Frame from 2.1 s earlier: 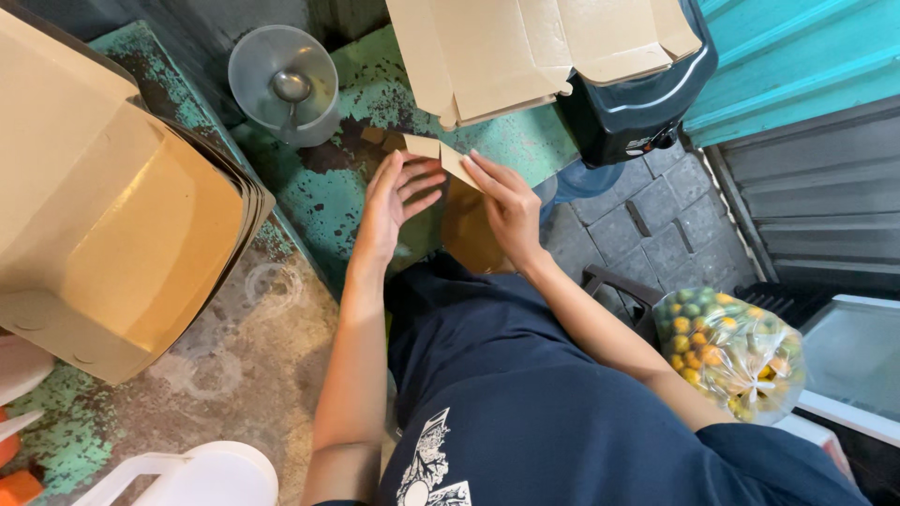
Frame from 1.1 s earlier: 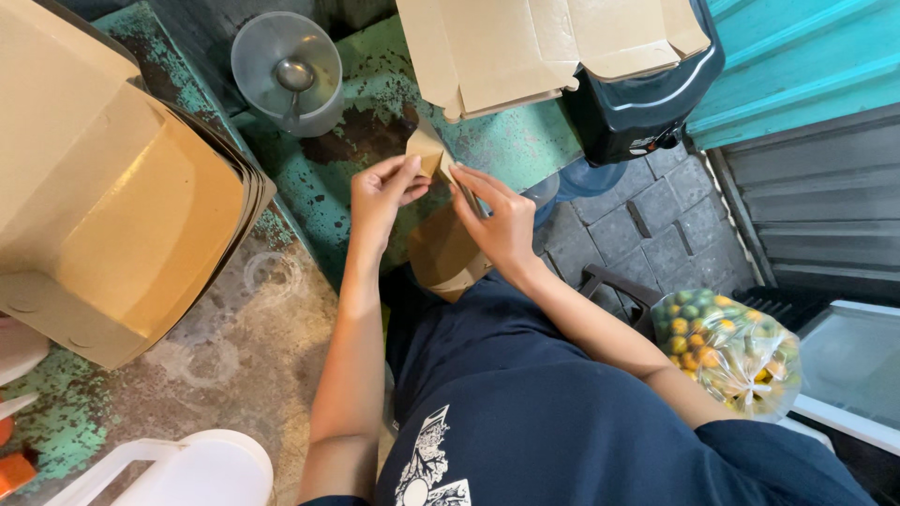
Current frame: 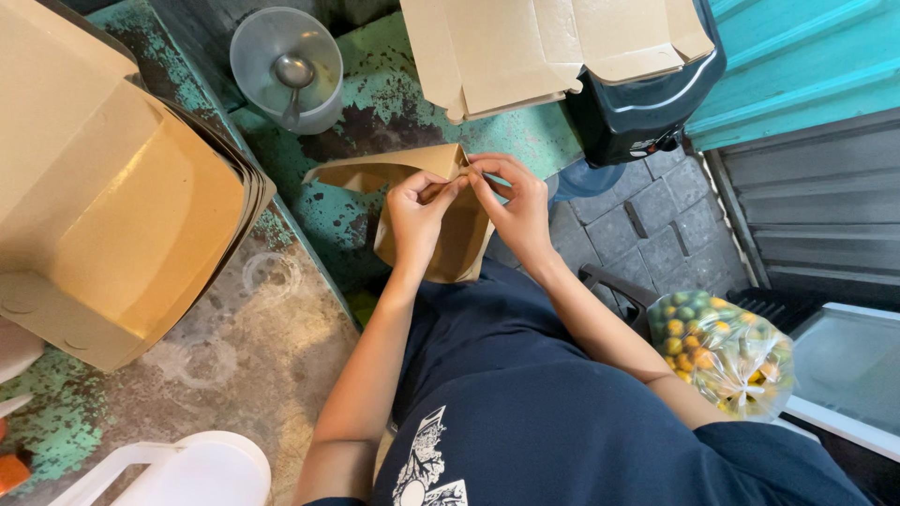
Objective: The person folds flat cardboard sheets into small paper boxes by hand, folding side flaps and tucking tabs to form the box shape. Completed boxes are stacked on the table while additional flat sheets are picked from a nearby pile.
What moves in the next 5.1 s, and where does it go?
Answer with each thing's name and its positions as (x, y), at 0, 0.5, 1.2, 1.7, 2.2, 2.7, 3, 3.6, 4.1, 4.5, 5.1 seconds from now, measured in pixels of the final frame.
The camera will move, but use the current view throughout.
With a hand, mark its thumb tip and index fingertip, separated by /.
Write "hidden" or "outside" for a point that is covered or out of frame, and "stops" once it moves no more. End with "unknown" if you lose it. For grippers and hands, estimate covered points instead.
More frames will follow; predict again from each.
folded brown paper box: (436, 211) (429, 203) (423, 201) (424, 198) (420, 198) (405, 191) (413, 193) (411, 170) (420, 186) (418, 169) (427, 241)
left hand: (457, 182)/(452, 186) (460, 177)/(453, 183) (461, 177)/(462, 181) (462, 176)/(463, 180) (448, 168)/(459, 164) (444, 174)/(461, 178) (398, 163)/(413, 167) (466, 200)/(464, 183) (399, 153)/(388, 140) (367, 155)/(391, 152) (410, 165)/(383, 194)
right hand: (476, 174)/(471, 166) (475, 173)/(476, 166) (473, 172)/(479, 171) (473, 175)/(482, 177) (463, 184)/(465, 168) (466, 203)/(473, 148) (466, 218)/(462, 187) (486, 228)/(484, 176) (498, 222)/(496, 183) (454, 253)/(444, 208) (447, 215)/(450, 210)

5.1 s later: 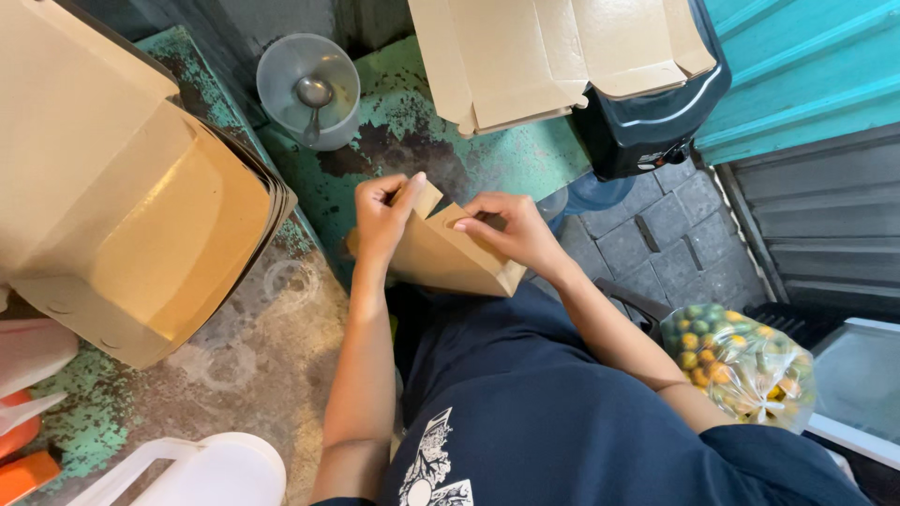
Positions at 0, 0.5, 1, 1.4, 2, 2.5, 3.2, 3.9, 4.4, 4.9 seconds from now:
folded brown paper box: (439, 250) (470, 188) (473, 194) (473, 193) (481, 189) (487, 192) (460, 220) (508, 210) (685, 191) (468, 103)
left hand: (423, 178)/(396, 206) (457, 210)/(448, 209) (461, 220)/(459, 218) (460, 223)/(457, 219) (463, 222)/(457, 222) (458, 215)/(453, 223) outside unknown
right hand: (458, 225)/(461, 220) (484, 223)/(483, 216) (483, 233)/(479, 226) (480, 236)/(476, 228) (484, 233)/(481, 219) (477, 227)/(479, 219) (498, 231)/(493, 217) (559, 219)/(556, 206) (837, 212)/(827, 207) (453, 287)/(456, 263)

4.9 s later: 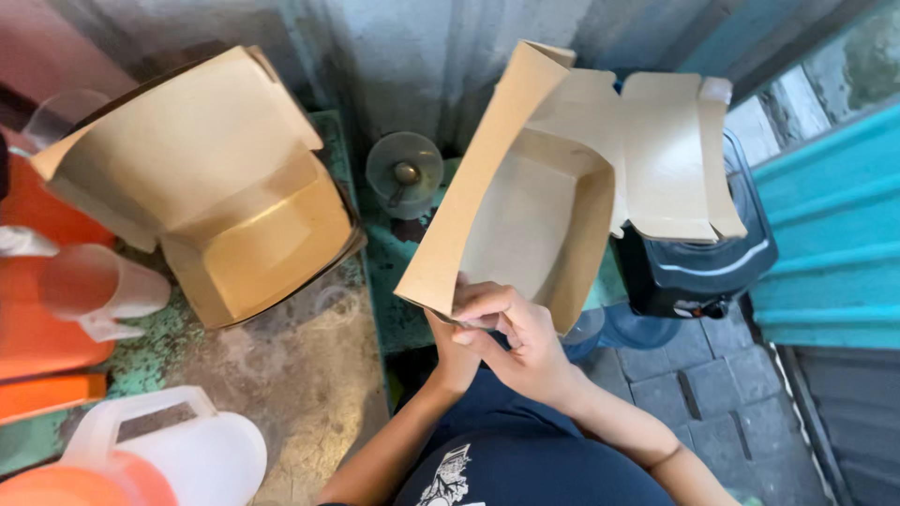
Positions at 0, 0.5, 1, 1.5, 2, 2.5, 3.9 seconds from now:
folded brown paper box: (517, 204) (374, 205) (356, 220) (296, 199) (287, 200) (243, 144) (249, 206)
left hand: (483, 295)/(458, 275) (267, 223)/(279, 208) (251, 220)/(242, 209) (206, 220)/(222, 223) (214, 226)/(211, 220) (142, 247)/(136, 235) (199, 274)/(148, 267)
right hand: (464, 337)/(473, 316) (502, 205)/(480, 162) (403, 158)/(405, 139) (342, 141)/(339, 153) (343, 145)/(343, 140) (325, 118)/(321, 119) (315, 152)/(326, 151)

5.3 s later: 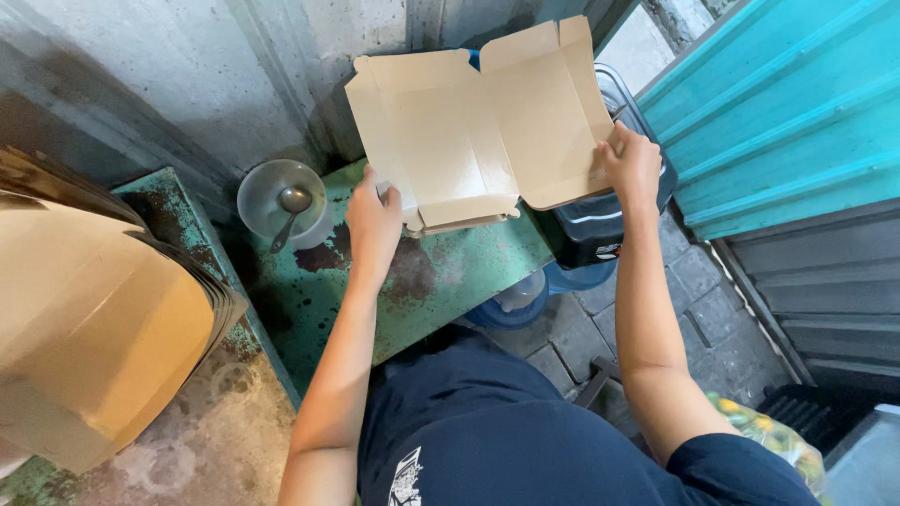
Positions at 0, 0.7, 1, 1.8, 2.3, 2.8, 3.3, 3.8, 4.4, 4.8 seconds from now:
folded brown paper box: (91, 330) (91, 330) (91, 330) (91, 330) (91, 330) (91, 330) (91, 330) (91, 330) (78, 305) (86, 304)
brown die-cut cardboard sheet: (481, 126) (483, 125) (491, 124) (474, 194) (496, 142) (533, 192) (400, 263) (409, 258) (441, 251) (444, 252)
left hand: (392, 189)/(370, 166) (407, 176)/(388, 153) (406, 173)/(389, 151) (349, 232)/(352, 217) (358, 136)/(353, 123) (363, 216)/(371, 196) (283, 273)/(298, 264) (296, 273)/(315, 266) (333, 260)/(336, 245) (343, 261)/(344, 245)
right hand: (599, 142)/(618, 118) (591, 145)/(610, 119) (593, 137)/(606, 119) (611, 228)/(623, 213) (635, 162)/(641, 128) (682, 228)/(694, 185) (480, 325)/(479, 299) (528, 239)/(546, 216) (58, 186)/(55, 172) (89, 178)/(98, 177)

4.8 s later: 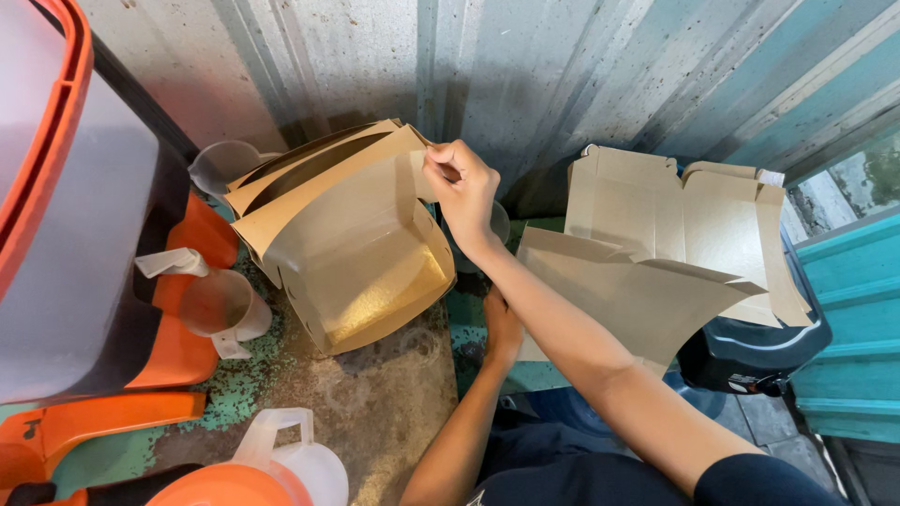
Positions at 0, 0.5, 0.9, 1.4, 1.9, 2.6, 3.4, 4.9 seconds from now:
brown die-cut cardboard sheet: (633, 302) (634, 297) (629, 301) (620, 327) (628, 346) (565, 347) (557, 350) (552, 358)
left hand: (521, 285)/(521, 274) (525, 282)/(520, 271) (515, 278)/(517, 282) (526, 289)/(526, 266) (529, 299)/(535, 278) (531, 303)/(545, 293) (522, 308)/(515, 304) (542, 331)/(538, 319)
right hand: (427, 156)/(433, 156) (424, 151)/(420, 130) (469, 202)/(476, 147) (582, 276)/(572, 262) (564, 316)/(546, 294) (559, 304)/(562, 302) (549, 312)/(554, 309) (548, 319)/(551, 323)

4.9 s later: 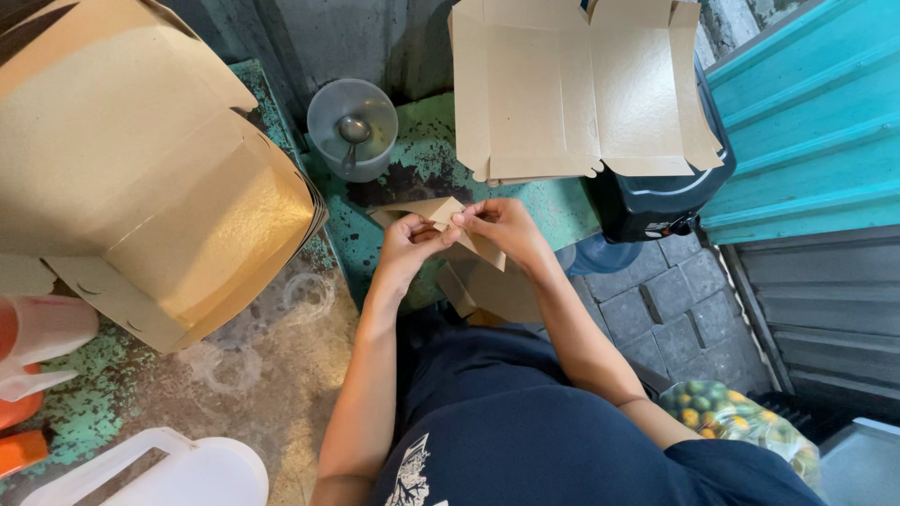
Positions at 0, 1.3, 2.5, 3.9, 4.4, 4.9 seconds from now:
right hand: (458, 220)/(464, 222) (462, 202)/(474, 199) (459, 197)/(469, 195) (499, 262)/(490, 245) (491, 246)/(491, 238) (486, 218)/(492, 214)

